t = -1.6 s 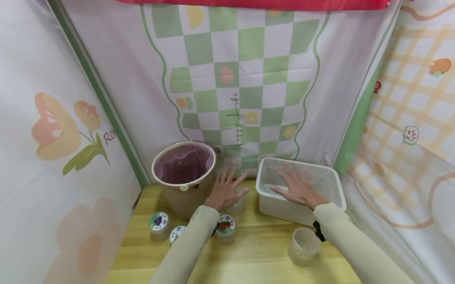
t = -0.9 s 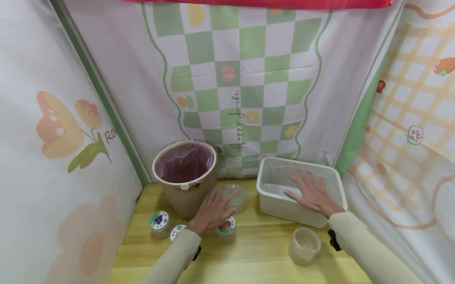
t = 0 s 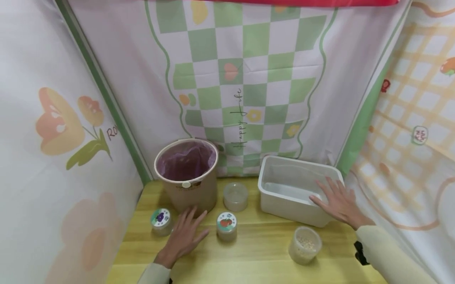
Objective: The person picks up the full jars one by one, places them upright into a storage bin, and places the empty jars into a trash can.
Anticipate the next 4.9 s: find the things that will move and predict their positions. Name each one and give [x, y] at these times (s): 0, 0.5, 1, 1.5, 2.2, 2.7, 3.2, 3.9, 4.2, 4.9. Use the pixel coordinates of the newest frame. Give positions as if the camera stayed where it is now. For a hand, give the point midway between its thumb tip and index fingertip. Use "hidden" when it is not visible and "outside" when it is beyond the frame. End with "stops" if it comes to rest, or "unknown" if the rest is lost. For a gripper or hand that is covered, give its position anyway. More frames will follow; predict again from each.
small jar with white and green printed lid: [180, 232] [180, 232] [180, 232] [181, 233] [195, 228] [217, 215] [242, 192] [275, 167] [282, 166] [284, 170]
left hand: [216, 220] [207, 231] [200, 236] [198, 233] [209, 230] [233, 219] [258, 195] [292, 171] [300, 169] [300, 171]
right hand: [322, 188] [337, 193] stops

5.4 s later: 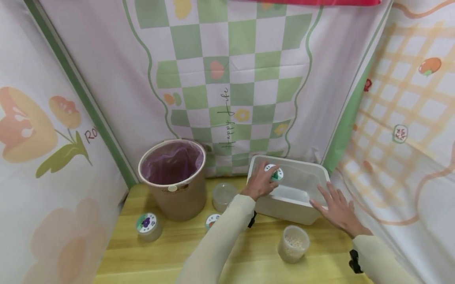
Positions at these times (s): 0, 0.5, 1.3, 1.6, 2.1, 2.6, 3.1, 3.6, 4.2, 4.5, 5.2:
small jar with white and green printed lid: [274, 174] [273, 180] [266, 189] [263, 193] stops
left hand: [288, 174] [284, 178] [281, 173] [274, 173] [272, 180] stops
right hand: [325, 193] [325, 193] [324, 194] [323, 194] [324, 194] [327, 193] [322, 206] [303, 223] [298, 234] [298, 239] [302, 234]

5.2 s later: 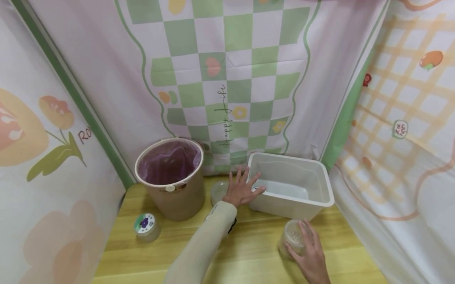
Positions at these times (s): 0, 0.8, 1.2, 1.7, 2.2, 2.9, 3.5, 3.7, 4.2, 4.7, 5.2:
clear jar of pale grains: [294, 238] [314, 193] [312, 172] [309, 163] [306, 184] [302, 188] stops
right hand: [301, 231] [318, 185] [319, 165] [316, 162] [312, 173] [304, 179] [292, 180] [287, 181] [271, 181] [253, 182] [238, 190]

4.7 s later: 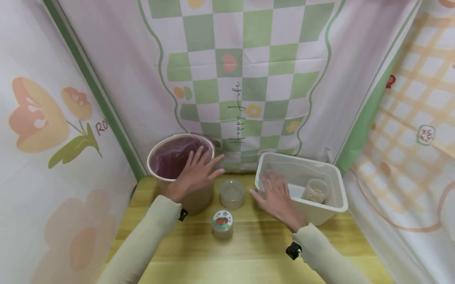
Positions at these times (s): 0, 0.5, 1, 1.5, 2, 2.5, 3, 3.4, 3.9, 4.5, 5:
small jar with red fruit lid: [223, 224] [223, 224] [223, 224] [223, 224] [222, 224] [223, 202] [211, 158] [199, 145] [194, 150] hidden hidden
left hand: [232, 162] [189, 156] [179, 161] stops
right hand: [264, 182] [249, 190] [227, 208] [227, 224] [230, 225] [230, 203] [217, 157] [205, 143] [202, 147] [221, 152] [230, 175]

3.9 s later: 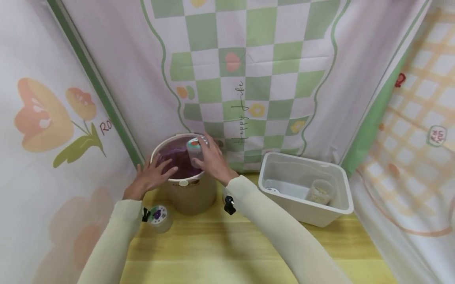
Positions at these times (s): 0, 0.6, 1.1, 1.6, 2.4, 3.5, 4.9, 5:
empty clear plastic jar: [233, 194] [233, 194] [233, 194] [233, 194] [234, 193] [233, 168] [187, 139] [186, 141]
right hand: [205, 147] [224, 152] [232, 175] [238, 192] [241, 194] [243, 168] [198, 140] [195, 142]

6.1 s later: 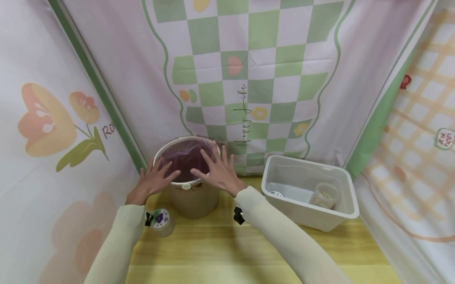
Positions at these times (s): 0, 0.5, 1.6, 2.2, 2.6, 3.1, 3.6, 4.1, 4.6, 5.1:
small jar with purple grape lid: [161, 222] [161, 222] [162, 221] [152, 213] [137, 185] [133, 156] [154, 148] [170, 153] [176, 156] hidden

